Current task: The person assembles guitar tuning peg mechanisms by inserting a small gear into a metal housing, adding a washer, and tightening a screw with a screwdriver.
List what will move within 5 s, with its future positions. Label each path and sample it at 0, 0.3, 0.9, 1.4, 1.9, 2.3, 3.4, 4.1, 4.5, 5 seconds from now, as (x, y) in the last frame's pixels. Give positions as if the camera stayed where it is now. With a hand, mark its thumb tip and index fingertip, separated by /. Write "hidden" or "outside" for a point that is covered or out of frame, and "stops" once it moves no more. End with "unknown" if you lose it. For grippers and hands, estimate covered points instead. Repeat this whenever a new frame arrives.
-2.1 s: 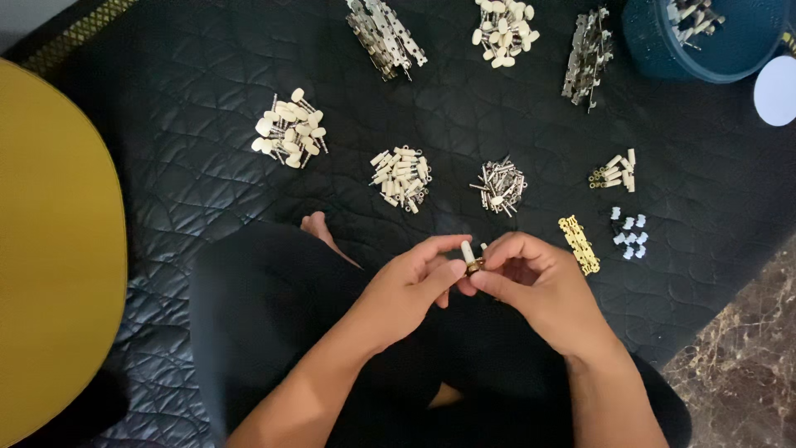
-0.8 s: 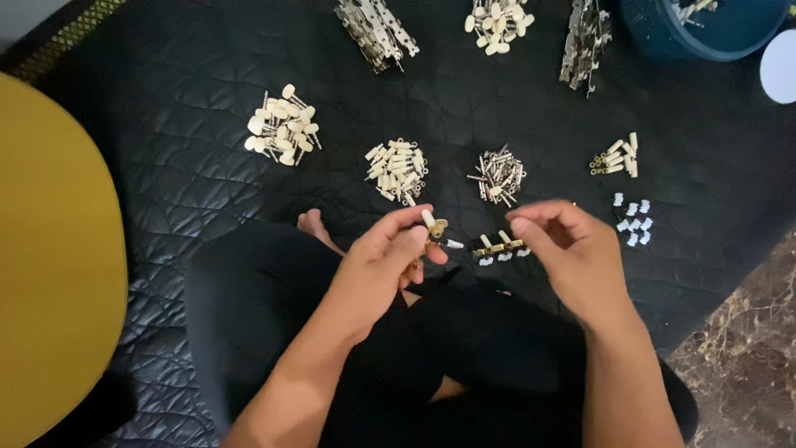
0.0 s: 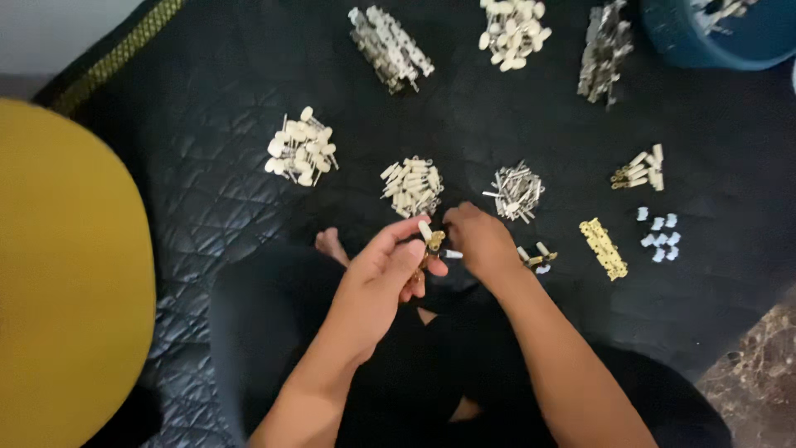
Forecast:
gold tuner plate with post and white key: (430, 249) (463, 273) (494, 302) (494, 301) (501, 308) (501, 308) (493, 306) (484, 318) stops
left hand: (415, 249)/(426, 219) (450, 268)/(467, 248) (480, 295)/(495, 274) (482, 298)/(495, 273) (489, 305)/(502, 278) (490, 308)/(502, 280) (486, 300)/(499, 282) (485, 295)/(500, 285) (484, 295)/(496, 286) (479, 292)/(495, 285)
right hand: (453, 231)/(450, 227) (519, 230)/(517, 234) (517, 322)/(511, 321) (508, 325)/(499, 323) (517, 323)/(518, 321) (509, 321)/(518, 321) (506, 314)/(505, 311) (509, 313)/(505, 308) (508, 312)/(507, 306) (518, 306)/(513, 295)

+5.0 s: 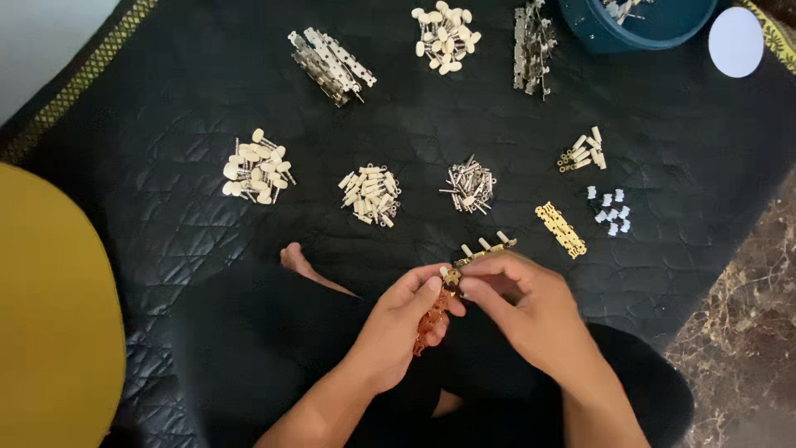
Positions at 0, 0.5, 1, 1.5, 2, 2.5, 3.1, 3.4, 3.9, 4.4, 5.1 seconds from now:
gold tuner plate with post and white key: (439, 306) (439, 304) (440, 309) (461, 311) (467, 307) stops
red and white striped screwdriver: hidden hidden (664, 348) (566, 382) (533, 359) (532, 361) stops
left hand: (436, 278)/(453, 271) (437, 273)/(455, 266) (435, 278)/(453, 272) (450, 297)/(466, 288) (456, 302)/(470, 289) (456, 302)/(470, 291) (454, 301)/(463, 283) (453, 303)/(463, 278) stops
right hand: (469, 285)/(464, 276) (625, 327)/(613, 322) (671, 346)/(706, 337) (579, 410)/(588, 374) (552, 387)/(553, 357) (554, 384)/(551, 354) (533, 389)/(548, 348) (535, 389)/(551, 357) (532, 383)/(548, 355) (514, 395)/(553, 361) (535, 388)/(548, 351)

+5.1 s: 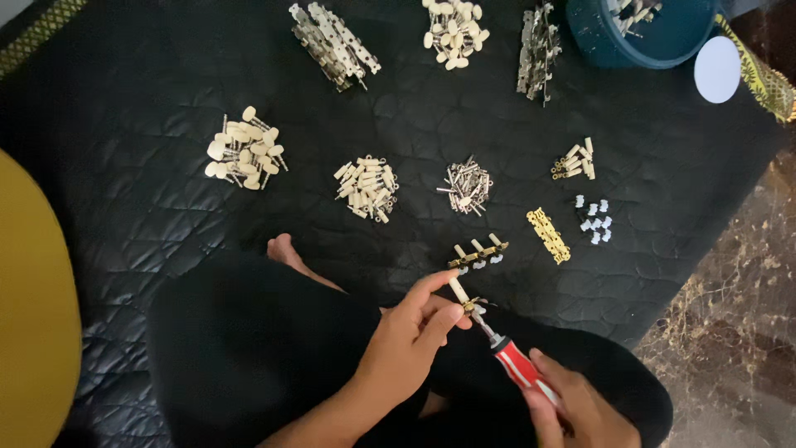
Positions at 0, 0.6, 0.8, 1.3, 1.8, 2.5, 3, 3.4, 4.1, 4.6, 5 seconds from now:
red and white striped screwdriver: (516, 363) (513, 362) (509, 365) (506, 370) (506, 364) (496, 364) (495, 364) (489, 373) (483, 368) (500, 369) (489, 368)
left hand: (453, 306)/(458, 273) (452, 304)/(457, 272) (453, 308)/(457, 273) (452, 308)/(456, 276) (450, 304)/(454, 271) (449, 303)/(452, 269) (448, 303)/(449, 267) (455, 309)/(455, 272) (452, 306)/(454, 267) (456, 324)/(468, 318) (445, 326)/(448, 320)
right hand: (523, 389)/(537, 353) (506, 387)/(528, 365) (518, 384)/(525, 354) (496, 393)/(523, 360) (490, 405)/(528, 369) (511, 392)/(524, 357) (489, 394)/(519, 360) (496, 397)/(505, 367) (465, 394)/(496, 360) (497, 391)/(516, 370) (485, 395)/(507, 370)

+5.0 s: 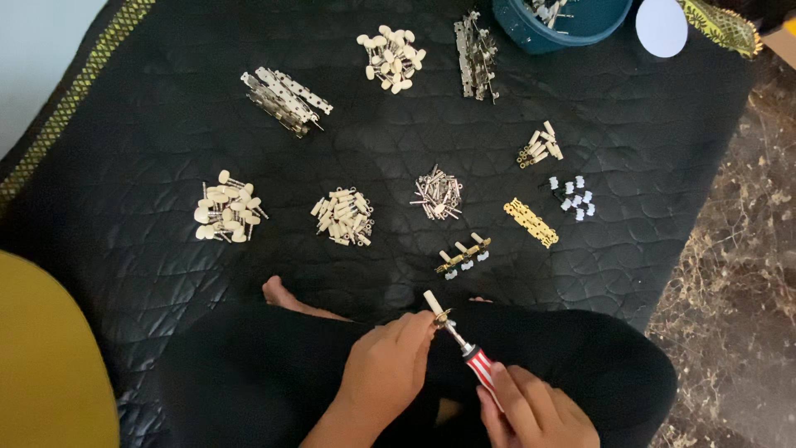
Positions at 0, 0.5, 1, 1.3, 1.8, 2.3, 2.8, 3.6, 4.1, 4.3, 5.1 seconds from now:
gold tuner plate with post and white key: (440, 316) (436, 307) (439, 318) (436, 320) (435, 325) (440, 328) (436, 328) (436, 326) (435, 310) (419, 286) (406, 299)
red and white striped screwdriver: (481, 366) (472, 353) (474, 347) (472, 351) (471, 351) (473, 344) (469, 340) (472, 343) (485, 356) (559, 321) (559, 297)
left hand: (431, 334)/(434, 327) (427, 326)/(424, 327) (428, 336)/(429, 333) (428, 338)/(426, 335) (427, 339)/(428, 333) (427, 345)/(429, 348) (424, 345)/(427, 346) (421, 344)/(426, 342) (426, 322)/(427, 318) (416, 294)/(422, 310) (426, 303)/(413, 318)
right hand: (483, 392)/(497, 364) (471, 379)/(480, 346) (470, 368)/(474, 346) (470, 368)/(471, 346) (470, 363)/(473, 352) (483, 357)/(472, 335) (483, 357)/(472, 347) (458, 348)/(470, 343) (466, 333)/(467, 346) (566, 338)/(560, 323) (619, 296)/(615, 287)

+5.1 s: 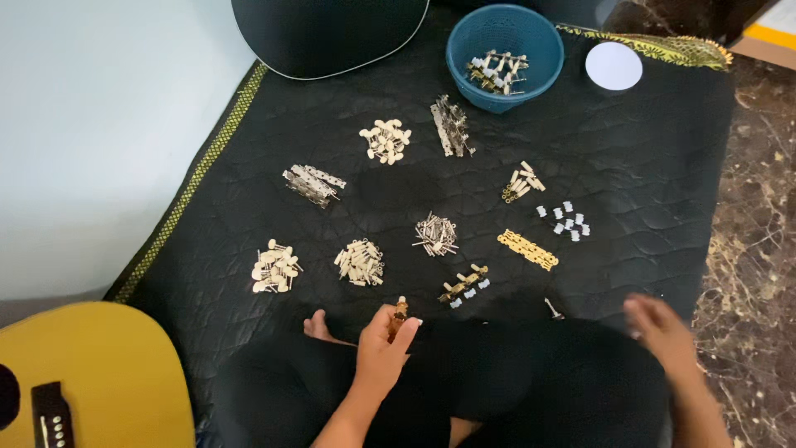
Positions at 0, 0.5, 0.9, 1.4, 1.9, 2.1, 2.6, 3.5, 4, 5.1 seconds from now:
gold tuner plate with post and white key: (398, 319) (435, 274) (439, 242) (439, 241) (431, 249) (428, 248) (435, 242) (413, 223) (395, 221) (391, 214)
left hand: (415, 321)/(406, 335) (430, 259)/(440, 269) (434, 244)/(442, 253) (434, 243)/(441, 252) (426, 255)/(432, 262) (424, 252)/(431, 260) (421, 250)/(439, 245) (404, 238)/(417, 236) (382, 226)/(398, 231) (388, 229)/(392, 228)
right hand: (624, 309)/(623, 302) (453, 263)/(455, 267) (453, 241)/(447, 258) (454, 238)/(450, 255) (444, 248)/(442, 266) (444, 248)/(442, 268) (463, 236)/(456, 252) (458, 241)/(453, 227) (435, 304)/(438, 279) (568, 306)/(563, 311)

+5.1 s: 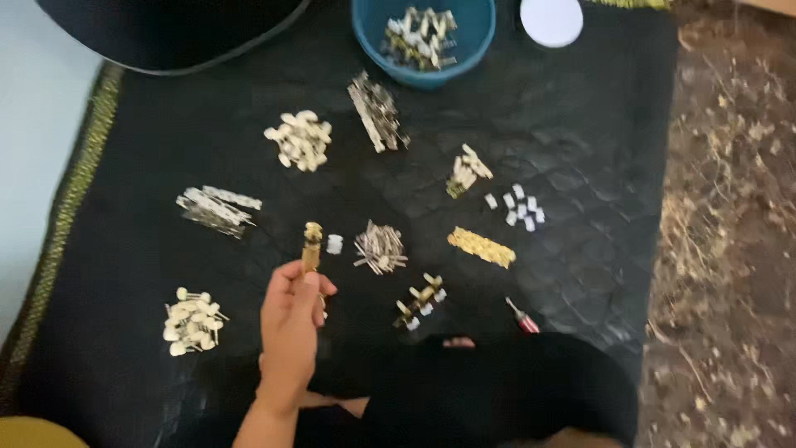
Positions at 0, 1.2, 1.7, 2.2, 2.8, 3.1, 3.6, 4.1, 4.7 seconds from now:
left hand: (310, 276)/(316, 269) (297, 281)/(309, 287) (296, 270)/(309, 273) (299, 270)/(313, 271) (302, 273)/(315, 271) (315, 271)/(325, 271) stops
right hand: (534, 406)/(528, 396) (464, 230)/(462, 219) (515, 212)/(514, 197) (505, 192)/(498, 176) (511, 208)/(512, 188) (494, 213)/(491, 200) (502, 202)/(506, 215) (502, 195)/(498, 195) (477, 209)/(472, 197)

